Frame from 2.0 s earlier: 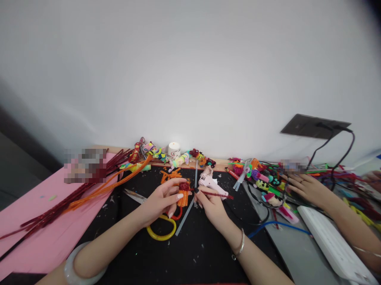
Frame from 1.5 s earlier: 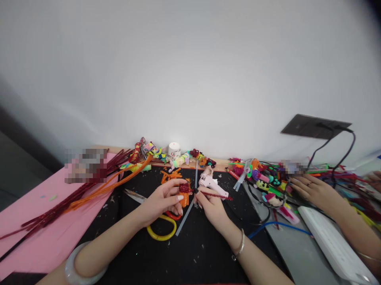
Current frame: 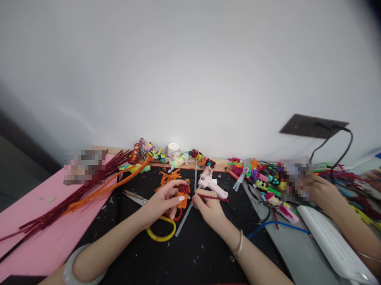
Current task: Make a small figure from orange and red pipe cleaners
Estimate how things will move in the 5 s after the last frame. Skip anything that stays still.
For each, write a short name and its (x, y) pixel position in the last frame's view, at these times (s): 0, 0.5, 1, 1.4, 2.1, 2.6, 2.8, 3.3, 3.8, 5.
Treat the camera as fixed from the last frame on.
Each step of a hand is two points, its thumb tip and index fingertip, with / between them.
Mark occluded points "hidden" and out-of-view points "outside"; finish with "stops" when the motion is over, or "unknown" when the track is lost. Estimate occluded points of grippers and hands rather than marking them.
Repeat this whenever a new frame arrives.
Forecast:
orange and red pipe cleaner figure: (183, 194) (184, 195) (184, 195) (184, 195) (183, 193) (181, 192) (180, 191) (180, 190) (180, 189) (173, 182)
left hand: (184, 197)/(187, 184) (185, 198)/(187, 186) (185, 194)/(186, 187) (184, 195)/(186, 188) (182, 193)/(184, 185) (181, 193)/(183, 185) (181, 192)/(183, 185) (180, 192)/(183, 184) (179, 191)/(182, 183) (174, 180)/(173, 172)
right hand: (194, 194)/(197, 207) (193, 195)/(194, 202) (193, 195)/(194, 202) (194, 194)/(194, 202) (193, 194)/(194, 204) (193, 195)/(194, 205) (191, 199)/(192, 210) (190, 201)/(186, 205) (190, 200)/(187, 206) (214, 193)/(213, 178)

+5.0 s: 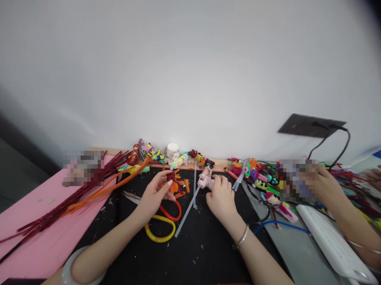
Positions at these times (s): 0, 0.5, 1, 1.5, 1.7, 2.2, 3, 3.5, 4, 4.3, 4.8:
right hand: (214, 193)/(213, 178) (215, 188)/(214, 177) (207, 183)/(205, 175) (198, 193)/(192, 189) (196, 195)/(190, 187) stops

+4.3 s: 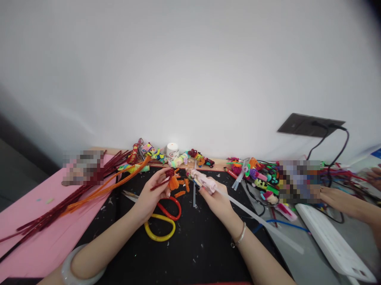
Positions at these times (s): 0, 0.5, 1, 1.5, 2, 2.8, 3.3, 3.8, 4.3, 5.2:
orange and red pipe cleaner figure: (173, 179) (171, 179) (180, 188) (180, 191) (181, 191) (183, 195) stops
left hand: (172, 179)/(171, 168) (172, 180)/(172, 170) (178, 189)/(180, 179) (179, 191)/(183, 182) (180, 189)/(181, 181) (181, 192)/(185, 185) stops
right hand: (202, 187)/(200, 186) (208, 189)/(206, 177) (189, 202)/(195, 196) (197, 194)/(201, 203) (196, 193)/(198, 204) (195, 190)/(196, 201) stops

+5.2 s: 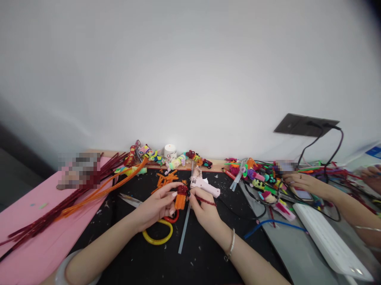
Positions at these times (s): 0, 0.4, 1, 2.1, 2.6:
left hand: (178, 194)/(182, 185) (178, 193)/(183, 185) (184, 204)/(183, 187) (184, 201)/(184, 186) (183, 195)/(183, 187)

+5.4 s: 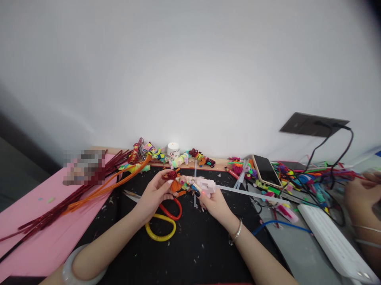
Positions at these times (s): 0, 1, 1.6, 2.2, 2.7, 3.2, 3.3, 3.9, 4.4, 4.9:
orange and red pipe cleaner figure: (174, 181) (174, 181) (176, 182) (181, 191) (184, 195) stops
left hand: (174, 179)/(173, 171) (173, 179)/(172, 170) (177, 183)/(175, 173) (182, 193)/(184, 184) (184, 193)/(186, 183) (185, 195)/(187, 185) (187, 199)/(186, 185) (188, 201)/(187, 185) (187, 200)/(188, 178) (187, 201)/(189, 180)

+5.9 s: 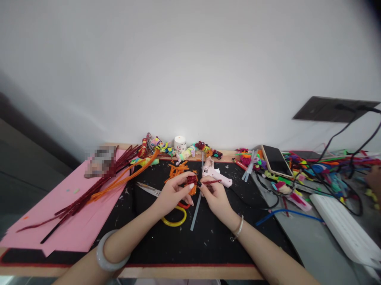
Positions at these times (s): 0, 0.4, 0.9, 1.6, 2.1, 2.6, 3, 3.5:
orange and red pipe cleaner figure: (192, 184) (190, 184) (190, 184) (186, 176) (182, 172) stops
left hand: (194, 185)/(195, 175) (192, 186)/(195, 176) (191, 185)/(195, 176) (186, 175)/(183, 167) (182, 171)/(180, 163) stops
right hand: (200, 184)/(198, 187) (202, 186)/(203, 195) (199, 195)/(196, 196) (217, 181)/(216, 168) (209, 179)/(206, 176) (205, 185)/(203, 184) (204, 184)/(203, 185) (205, 183)/(207, 189)

